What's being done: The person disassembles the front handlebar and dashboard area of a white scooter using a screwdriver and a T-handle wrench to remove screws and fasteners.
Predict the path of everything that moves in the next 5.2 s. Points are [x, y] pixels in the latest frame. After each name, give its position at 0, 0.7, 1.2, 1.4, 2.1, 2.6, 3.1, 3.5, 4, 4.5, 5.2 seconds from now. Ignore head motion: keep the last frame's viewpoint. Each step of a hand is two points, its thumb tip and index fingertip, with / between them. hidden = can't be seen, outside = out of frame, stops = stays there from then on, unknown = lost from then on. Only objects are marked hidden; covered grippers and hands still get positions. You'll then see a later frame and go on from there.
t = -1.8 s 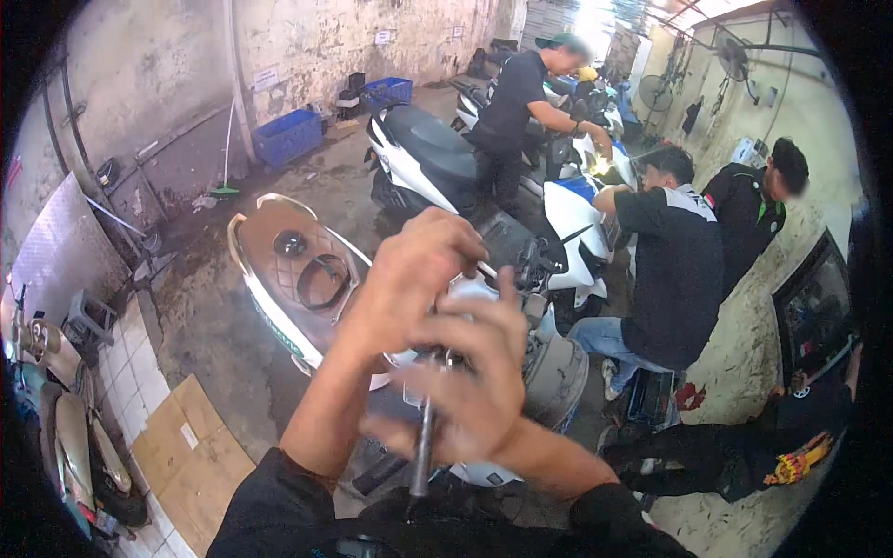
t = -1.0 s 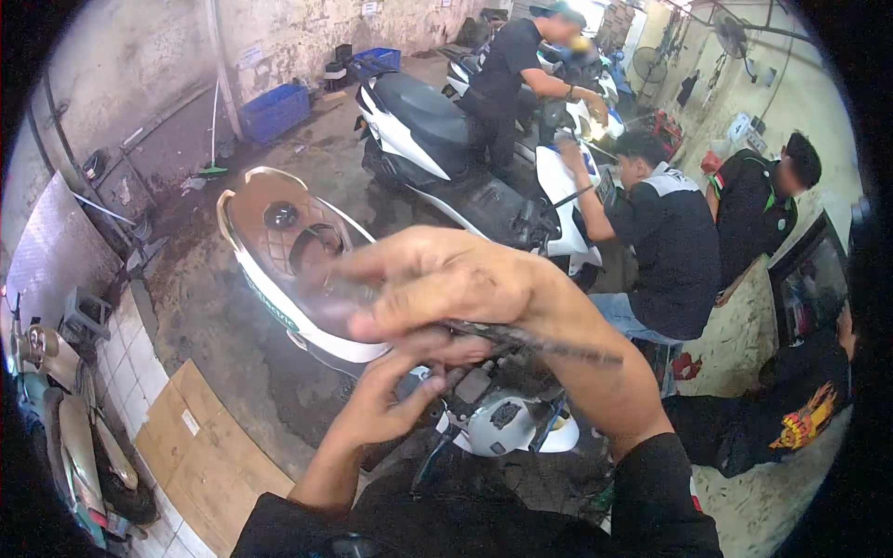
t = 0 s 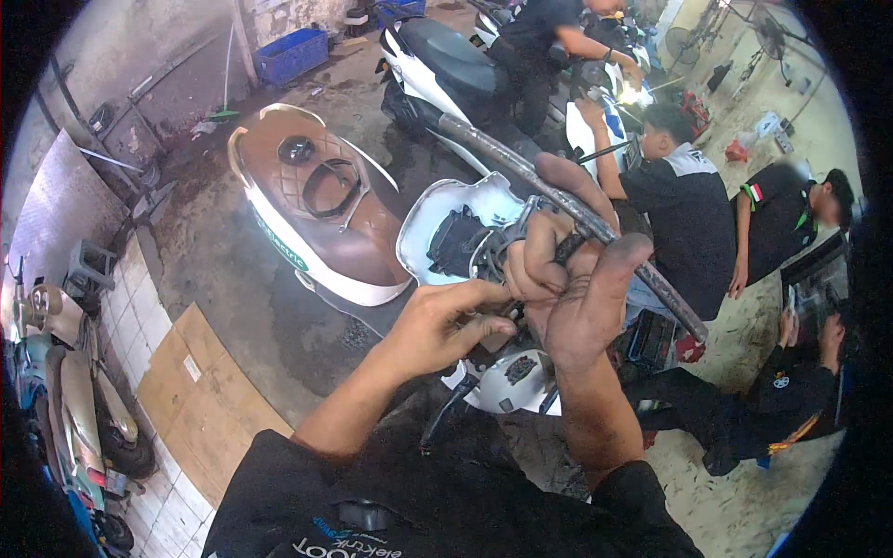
metal T-handle wrench: [583, 223] [535, 269] [459, 240] [507, 311] [507, 291] [565, 216] [706, 229] [606, 304] [527, 326] [576, 389] [411, 426]
left hand: [502, 323]/[510, 298] [232, 188]/[260, 266] [447, 423]/[450, 404] [489, 338]/[506, 300] [494, 319]/[492, 298] [398, 329]/[393, 319] [431, 413]/[446, 415] [440, 418]/[453, 419] [456, 401]/[466, 419] [448, 421]/[462, 420] [426, 437]/[421, 437]
right hand: [657, 257]/[531, 162] [649, 199]/[512, 258] [431, 294]/[411, 211] [551, 297]/[530, 256] [466, 322]/[481, 271] [513, 258]/[509, 201] [694, 255]/[661, 242] [585, 322]/[575, 333] [493, 347]/[516, 320] [556, 415]/[546, 416] [479, 446]/[483, 431]

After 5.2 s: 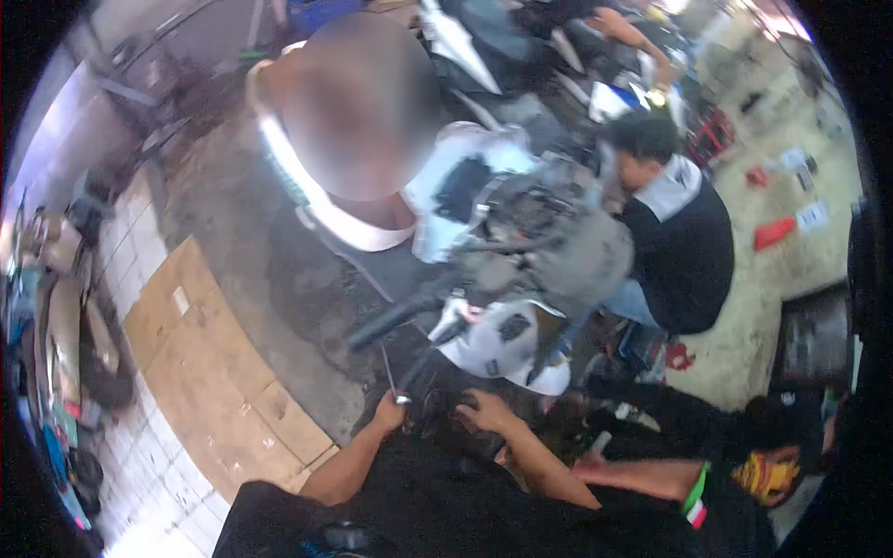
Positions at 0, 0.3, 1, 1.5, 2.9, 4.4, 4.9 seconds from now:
metal T-handle wrench: [391, 379] [394, 348] [435, 276] hidden hidden [429, 265] [429, 265]
left hand: [405, 393]/[400, 393] [389, 351]/[383, 350] [418, 286]/[415, 269] [340, 354]/[334, 348] [315, 315]/[295, 315] unknown
right hand: [458, 410]/[465, 395] [501, 450]/[510, 445] [497, 504]/[504, 506] [478, 458]/[484, 461] [556, 339]/[560, 337] [543, 269]/[542, 273] [551, 267]/[557, 266]

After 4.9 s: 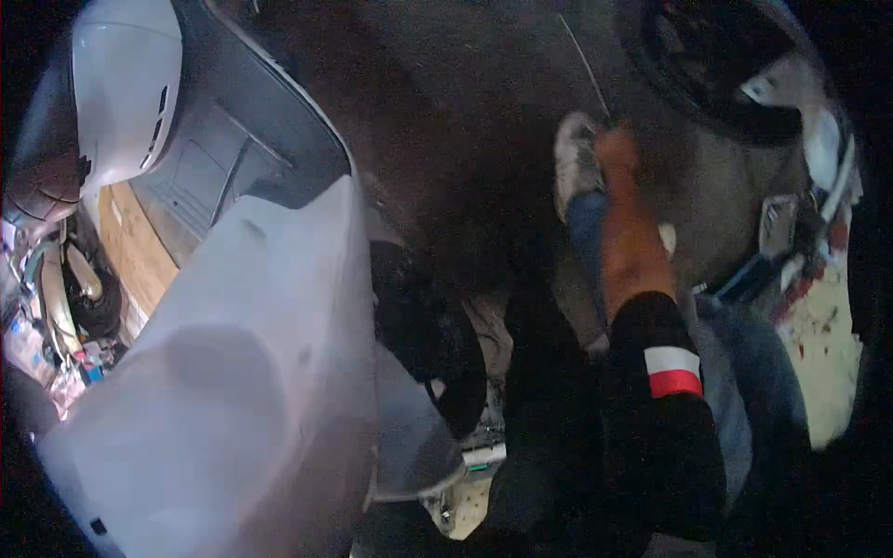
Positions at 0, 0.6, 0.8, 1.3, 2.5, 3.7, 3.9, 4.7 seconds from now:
long green-handled screwdriver: [600, 98] hidden hidden hidden hidden outside hidden hidden
right hand: [602, 126]/[620, 128] outside outside outside outside outside outside outside

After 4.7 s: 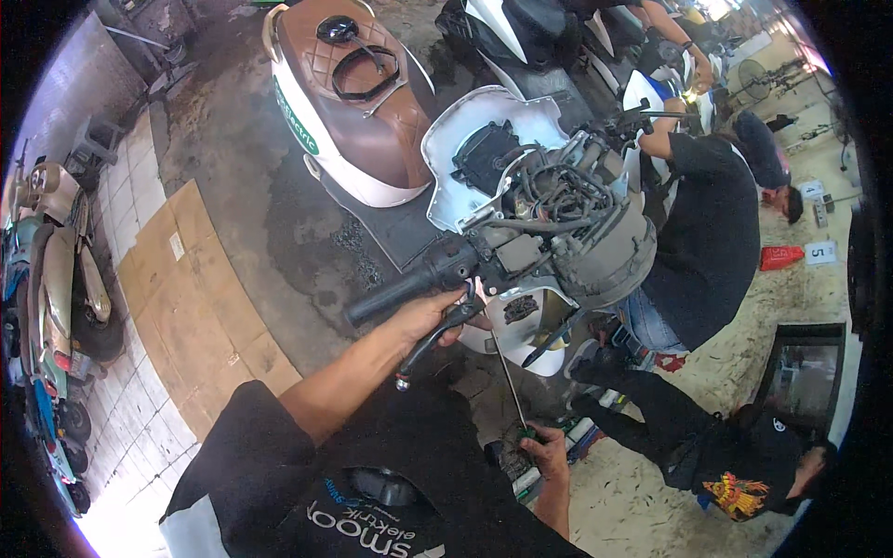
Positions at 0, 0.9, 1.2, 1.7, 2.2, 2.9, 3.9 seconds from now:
long green-handled screwdriver: [509, 384] [517, 376] [512, 372] [510, 372] [512, 371] [509, 359] [517, 364]
right hand: [521, 442]/[522, 427] [531, 436]/[533, 421] [528, 436]/[532, 419] [528, 427]/[528, 422] [523, 410]/[530, 400] stops

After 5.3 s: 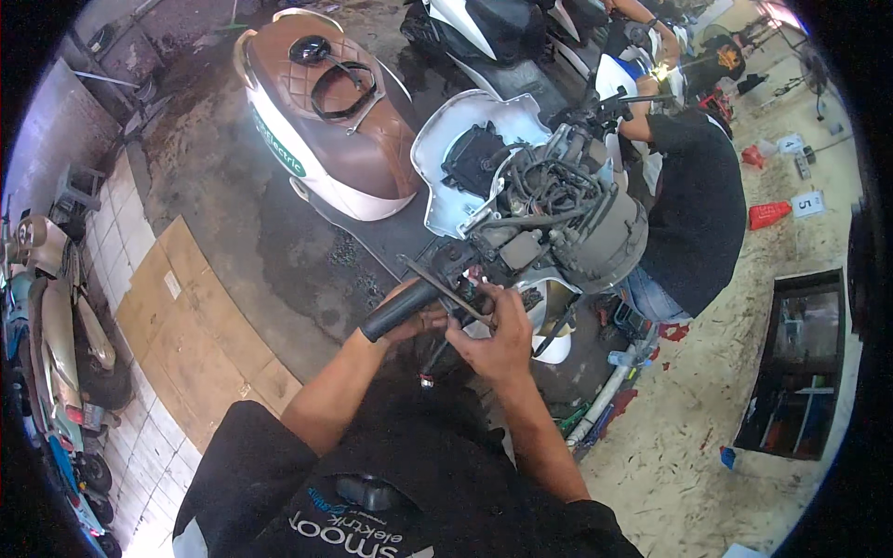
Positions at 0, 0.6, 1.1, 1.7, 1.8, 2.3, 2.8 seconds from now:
long green-handled screwdriver: [463, 303] [515, 344] [598, 414] [499, 198] [493, 123] [395, 112] [384, 113]
small black switch housing: [430, 310] [401, 339] [342, 193] hidden hidden hidden [331, 92]
left hand: [426, 281]/[446, 287] [399, 320]/[400, 327] [327, 196]/[330, 201] [337, 102]/[333, 99] [337, 102]/[336, 97] [352, 98]/[356, 88] [324, 113]/[322, 107]
right hand: [460, 321]/[484, 289] [471, 364]/[494, 341] [632, 383]/[610, 374] [552, 166]/[521, 176] [491, 119]/[474, 131] [399, 95]/[409, 99] [384, 103]/[395, 105]

